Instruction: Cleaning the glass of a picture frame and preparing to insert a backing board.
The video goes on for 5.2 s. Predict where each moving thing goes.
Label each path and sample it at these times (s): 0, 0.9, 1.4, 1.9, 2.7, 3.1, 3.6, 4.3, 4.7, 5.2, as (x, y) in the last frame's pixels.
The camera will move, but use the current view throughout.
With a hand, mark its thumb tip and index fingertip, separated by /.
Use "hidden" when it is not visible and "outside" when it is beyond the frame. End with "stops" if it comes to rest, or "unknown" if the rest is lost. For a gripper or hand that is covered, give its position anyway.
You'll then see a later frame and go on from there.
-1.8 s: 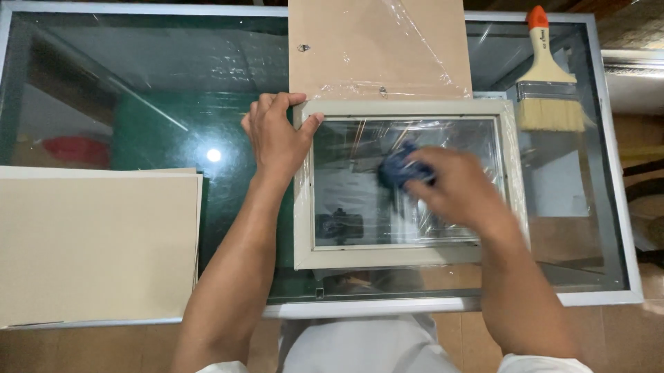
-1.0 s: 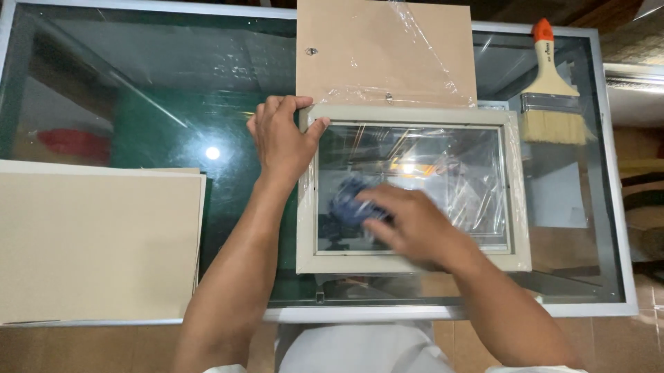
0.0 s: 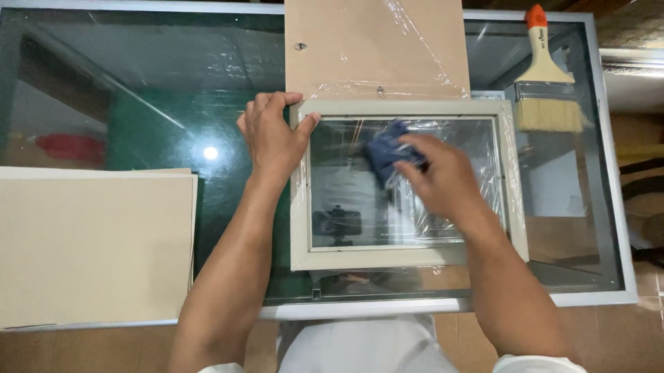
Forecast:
blue cleaning cloth: (392, 153) (455, 129) (398, 173) (369, 202) (490, 140) (466, 214) (312, 207) (310, 160) (417, 144) (321, 131)
left hand: (315, 120)/(300, 101) (316, 119)/(301, 100) (317, 119)/(302, 100) (313, 117)/(299, 98) (310, 113)/(296, 97) (311, 115)/(295, 98) (310, 115)/(294, 98) (292, 108)/(295, 102) (301, 108)/(293, 101) (299, 106)/(295, 100)
right hand: (398, 167)/(396, 141) (450, 144)/(460, 124) (411, 189)/(401, 165) (387, 223)/(373, 201) (497, 156)/(502, 137) (473, 234)/(468, 210) (323, 233)/(314, 205) (323, 181)/(321, 157) (427, 153)/(428, 141) (335, 151)/(335, 133)

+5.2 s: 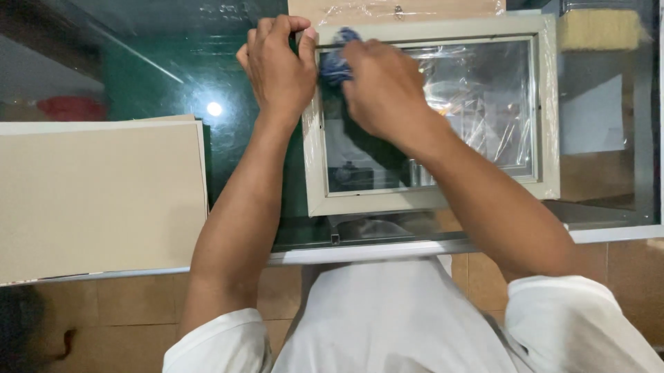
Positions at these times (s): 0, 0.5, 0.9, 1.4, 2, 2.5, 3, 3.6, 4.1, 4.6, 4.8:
blue cleaning cloth: (336, 60) (530, 60) (328, 72) (511, 74) (333, 142) (327, 61) (346, 89) (363, 124) (389, 165) (393, 121) (402, 164)
right hand: (353, 83)/(352, 62) (539, 78)/(551, 54) (342, 94)/(340, 78) (519, 89)/(524, 69) (356, 163)/(342, 142) (349, 83)/(342, 65) (359, 98)/(362, 89) (381, 137)/(376, 130) (406, 183)/(405, 161) (406, 142)/(404, 122) (416, 181)/(415, 158)

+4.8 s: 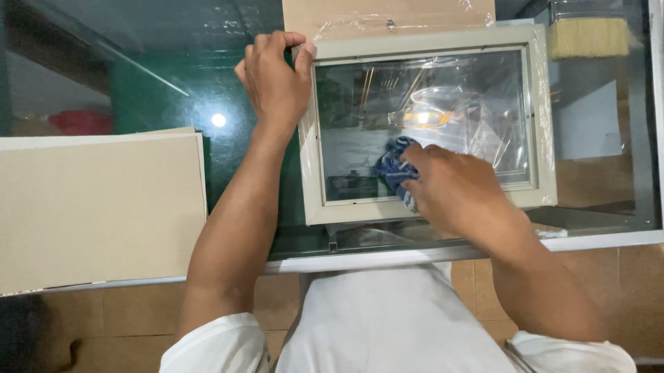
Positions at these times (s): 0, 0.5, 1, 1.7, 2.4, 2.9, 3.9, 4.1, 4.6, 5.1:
blue cleaning cloth: (398, 169) (434, 65) (508, 66) (519, 161) (387, 157) (371, 143) (400, 103) (515, 83) (317, 70) (379, 130)
left hand: (308, 47)/(302, 44) (309, 46)/(302, 41) (307, 48)/(300, 42) (312, 49)/(305, 45) (310, 47)/(304, 44) (309, 47)/(303, 46) (308, 50)/(301, 50) (308, 51)/(301, 48) (290, 41)/(296, 39) (280, 19)/(274, 10)
right hand: (413, 185)/(410, 163) (443, 74)/(448, 59) (521, 80)/(524, 62) (536, 178)/(525, 160) (417, 172)/(395, 151) (399, 165)/(382, 142) (423, 114)/(410, 93) (528, 104)/(525, 81) (326, 85)/(330, 63) (384, 148)/(382, 125)

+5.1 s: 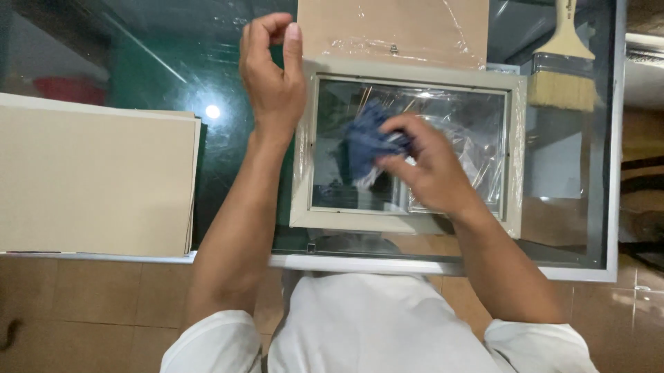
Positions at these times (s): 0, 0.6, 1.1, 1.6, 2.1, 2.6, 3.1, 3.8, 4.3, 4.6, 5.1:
blue cleaning cloth: (373, 143) (420, 110) (407, 109) (337, 65) (396, 90) (510, 116) (464, 114) (393, 125) (519, 134) (446, 132) (371, 150)
left hand: (295, 30)/(290, 21) (428, 128)/(408, 81) (418, 126)/(407, 88) (345, 58)/(329, 46) (398, 84)/(378, 79) (503, 114)/(493, 102) (450, 117)/(446, 105) (380, 127)/(375, 110) (502, 133)/(502, 126) (430, 134)/(430, 124) (356, 140)/(353, 129)
right hand: (376, 160)/(377, 139) (415, 139)/(427, 117) (405, 137)/(392, 130) (526, 104)/(533, 90) (515, 97)/(517, 84) (510, 101)/(511, 85) (507, 102)/(508, 87) (512, 101)/(512, 89) (510, 102)/(510, 85) (512, 101)/(505, 84) (516, 106)/(508, 89)

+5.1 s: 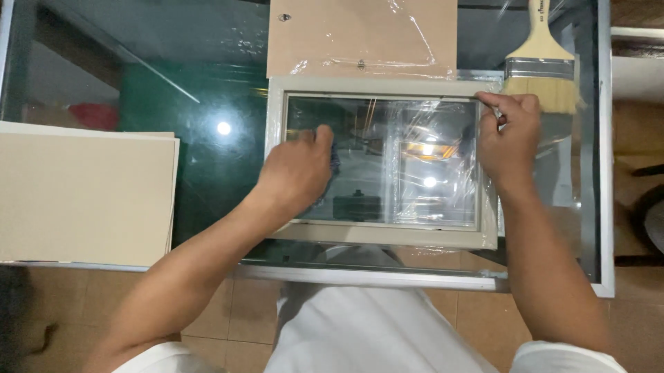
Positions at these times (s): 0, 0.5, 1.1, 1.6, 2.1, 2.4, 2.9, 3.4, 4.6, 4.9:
blue cleaning cloth: (333, 163) (326, 171) (318, 182) (404, 200) (455, 217) (322, 197) (410, 200) (447, 174) (435, 134) (300, 123)
left hand: (317, 153)/(315, 143) (463, 161)/(467, 158) (310, 191)/(301, 169) (387, 196)/(390, 181) (437, 209)/(438, 197) (308, 205)/(309, 183) (395, 189)/(399, 182) (425, 167)/(433, 161) (416, 134)/(420, 124) (297, 133)/(285, 111)

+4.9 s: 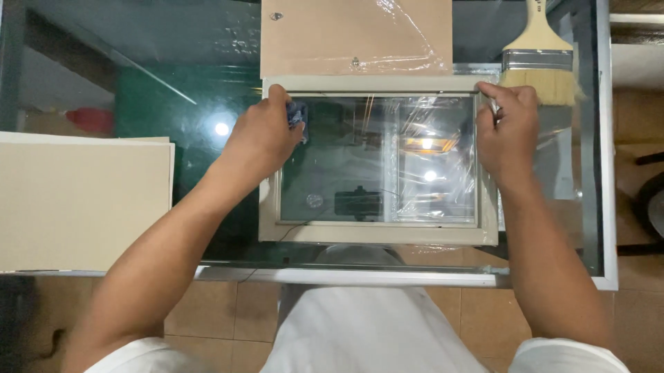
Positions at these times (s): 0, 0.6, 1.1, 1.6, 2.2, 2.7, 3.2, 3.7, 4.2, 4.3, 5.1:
blue cleaning cloth: (297, 118) (464, 104) (451, 102) (411, 103) (388, 152) (368, 158) (343, 124) (306, 144) (392, 113) (438, 115) (333, 117)
left hand: (294, 129)/(281, 107) (447, 100)/(446, 88) (434, 100)/(438, 85) (399, 113)/(399, 87) (373, 166)/(384, 137) (356, 173)/(365, 148) (335, 138)/(335, 107) (306, 155)/(296, 131) (373, 119)/(379, 90) (417, 113)/(425, 93) (325, 130)/(330, 99)

